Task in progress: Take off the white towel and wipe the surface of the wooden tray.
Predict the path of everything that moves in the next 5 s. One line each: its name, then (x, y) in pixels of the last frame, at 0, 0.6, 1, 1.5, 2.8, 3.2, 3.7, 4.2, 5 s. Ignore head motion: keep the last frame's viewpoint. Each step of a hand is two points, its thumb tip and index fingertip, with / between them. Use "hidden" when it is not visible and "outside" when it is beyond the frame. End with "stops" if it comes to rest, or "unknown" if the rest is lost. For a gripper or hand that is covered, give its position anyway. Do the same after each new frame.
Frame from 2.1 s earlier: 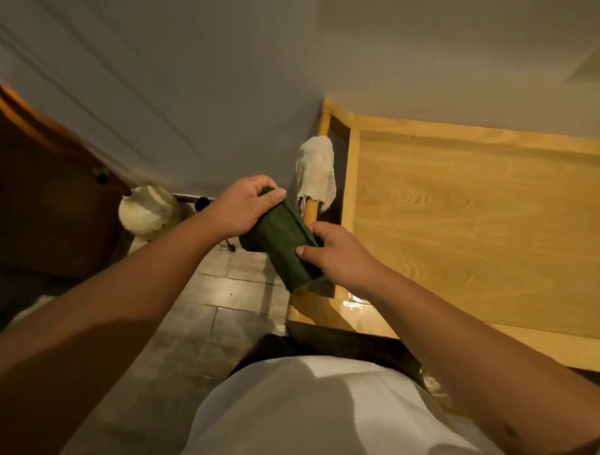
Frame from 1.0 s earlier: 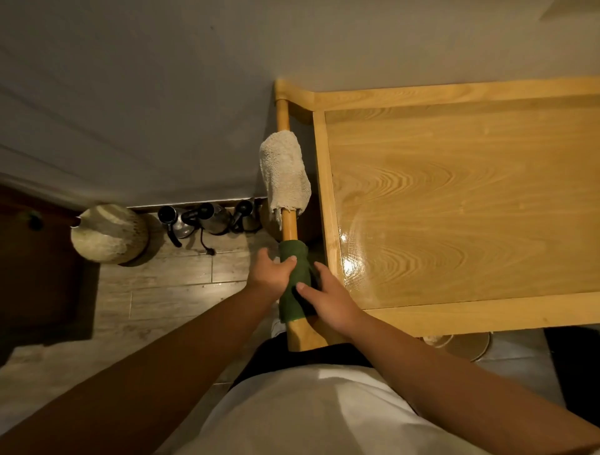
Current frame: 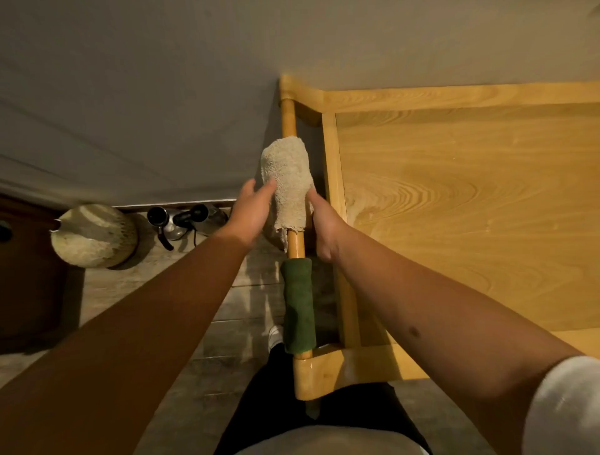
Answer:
frayed white towel: (288, 184) (281, 187) (277, 189) (406, 265) (412, 298) (414, 302) (399, 291) (372, 176) (361, 173)
left hand: (273, 177)/(258, 179) (270, 186)/(274, 183) (255, 180)/(262, 154) (387, 250)/(402, 197) (413, 328)/(396, 268) (372, 269)/(349, 222) (323, 205)/(306, 166) (327, 202)/(305, 166) (315, 200)/(304, 173)
right hand: (308, 186)/(292, 201) (294, 179)/(272, 190) (303, 198)/(303, 186) (459, 312)/(423, 289) (448, 344)/(468, 332) (398, 341)/(404, 287) (360, 310)/(370, 267) (339, 167)/(347, 144) (332, 174)/(337, 151)

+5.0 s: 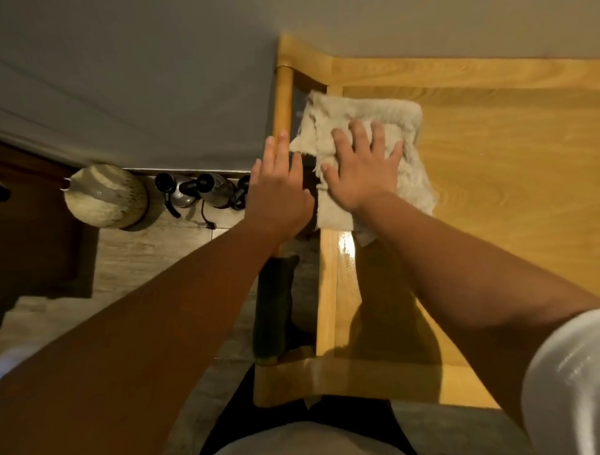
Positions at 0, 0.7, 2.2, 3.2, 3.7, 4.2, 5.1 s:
frayed white towel: (364, 164) (390, 338) (449, 298) (488, 142) (494, 147) (513, 347) (543, 126)
left hand: (302, 193)/(295, 160) (354, 203)/(353, 168) (373, 209)/(363, 171) (431, 220)/(423, 178) (431, 221)/(422, 184) (497, 231)/(482, 189) (490, 224)/(474, 186)
right hand: (327, 162)/(338, 135) (352, 346)/(366, 304) (409, 308)/(428, 268) (453, 125)/(470, 94) (460, 147)/(479, 115) (480, 348)/(492, 310) (514, 104)/(533, 73)

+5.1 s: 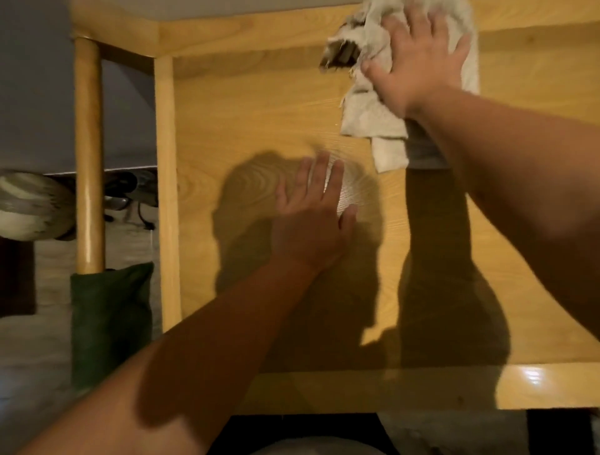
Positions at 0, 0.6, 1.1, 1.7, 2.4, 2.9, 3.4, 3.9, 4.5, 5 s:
frayed white towel: (409, 83) (414, 225) (428, 325) (480, 155) (477, 90) (514, 336) (549, 296) (561, 65) (566, 104) outside
left hand: (350, 206)/(333, 162) (338, 211)/(329, 166) (348, 203)/(339, 161) (426, 205)/(409, 164) (420, 202)/(409, 157) (416, 196)/(402, 158) (508, 207)/(489, 163) (494, 210)/(482, 166) (515, 165)/(484, 129) (539, 164)/(508, 126)
right hand: (365, 59)/(390, 18) (374, 234)/(403, 182) (392, 324)/(417, 277) (448, 132)/(467, 93) (444, 101)/(461, 54) (477, 353)/(492, 301) (512, 281)/(526, 234) (533, 49)/(546, 6) (548, 111)/(554, 64) outside

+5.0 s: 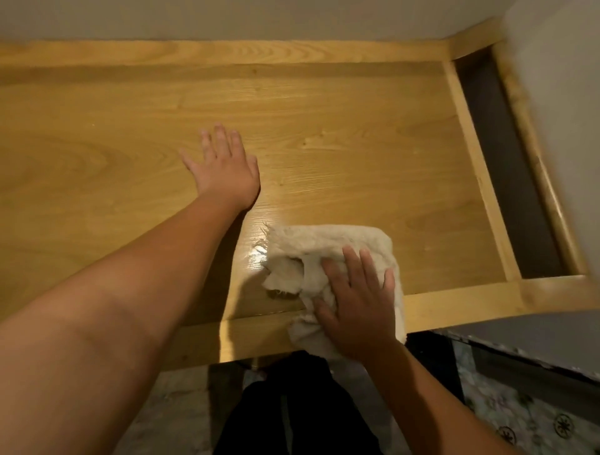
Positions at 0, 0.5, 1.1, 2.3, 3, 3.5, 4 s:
frayed white towel: (336, 286) (354, 155) (334, 80) (419, 216) (394, 81) (426, 178) (455, 202)
left hand: (253, 154)/(234, 128) (307, 164)/(293, 149) (314, 156)/(294, 128) (378, 165)/(362, 139) (373, 167)/(360, 142) (375, 166)/(360, 143) (416, 179)/(410, 135)
right hand: (316, 293)/(327, 259) (325, 142)/(335, 114) (315, 64)/(320, 42) (401, 203)/(411, 173) (382, 62)/(392, 40) (418, 186)/(425, 155) (443, 189)/(448, 162)

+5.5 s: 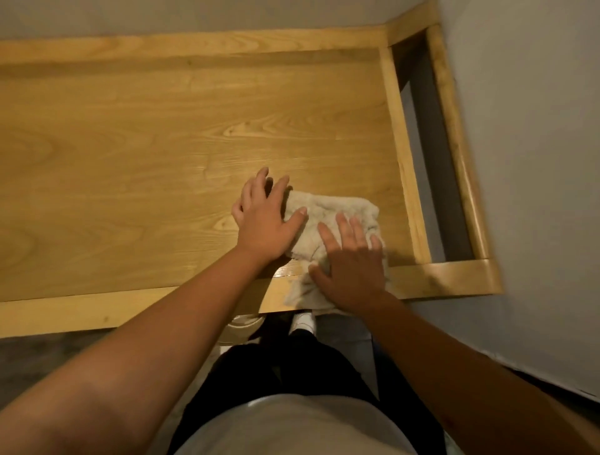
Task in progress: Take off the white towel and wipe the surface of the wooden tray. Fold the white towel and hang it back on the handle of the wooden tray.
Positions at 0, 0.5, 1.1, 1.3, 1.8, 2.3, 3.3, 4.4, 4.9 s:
frayed white towel: (330, 244) (334, 255) (282, 170) (283, 245) (289, 255) (282, 267) (268, 301) outside outside
left hand: (303, 209)/(287, 177) (302, 210)/(299, 207) (203, 191)/(232, 153) (215, 314)/(236, 287) (260, 261)/(245, 244) (227, 289)/(217, 298) (224, 334)/(236, 327) outside outside
right hand: (313, 268)/(324, 228) (351, 216)/(354, 212) (332, 192)/(332, 169) (309, 306)/(303, 289) (320, 245)/(345, 237) (322, 272)/(324, 281) (305, 321)/(291, 306) outside outside

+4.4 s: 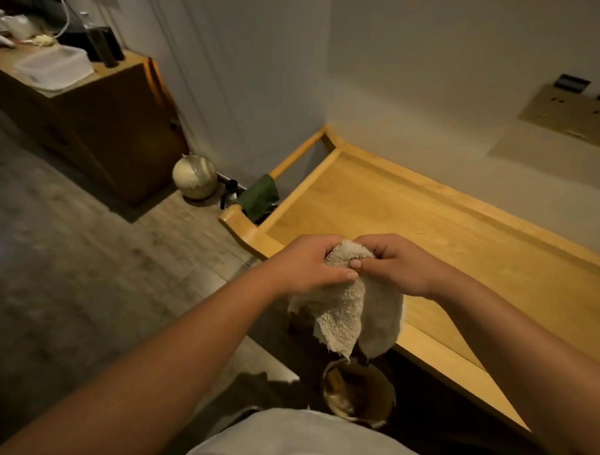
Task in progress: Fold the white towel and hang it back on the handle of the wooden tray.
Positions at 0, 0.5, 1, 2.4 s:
frayed white towel: (351, 298) (252, 233) (273, 154) (296, 151)
left hand: (356, 273)/(357, 252) (238, 185)/(246, 187) (244, 115)/(247, 119) (290, 155)/(298, 149)
right hand: (349, 261)/(341, 264) (290, 255)/(288, 252) (314, 159)/(317, 154) (293, 147)/(302, 154)

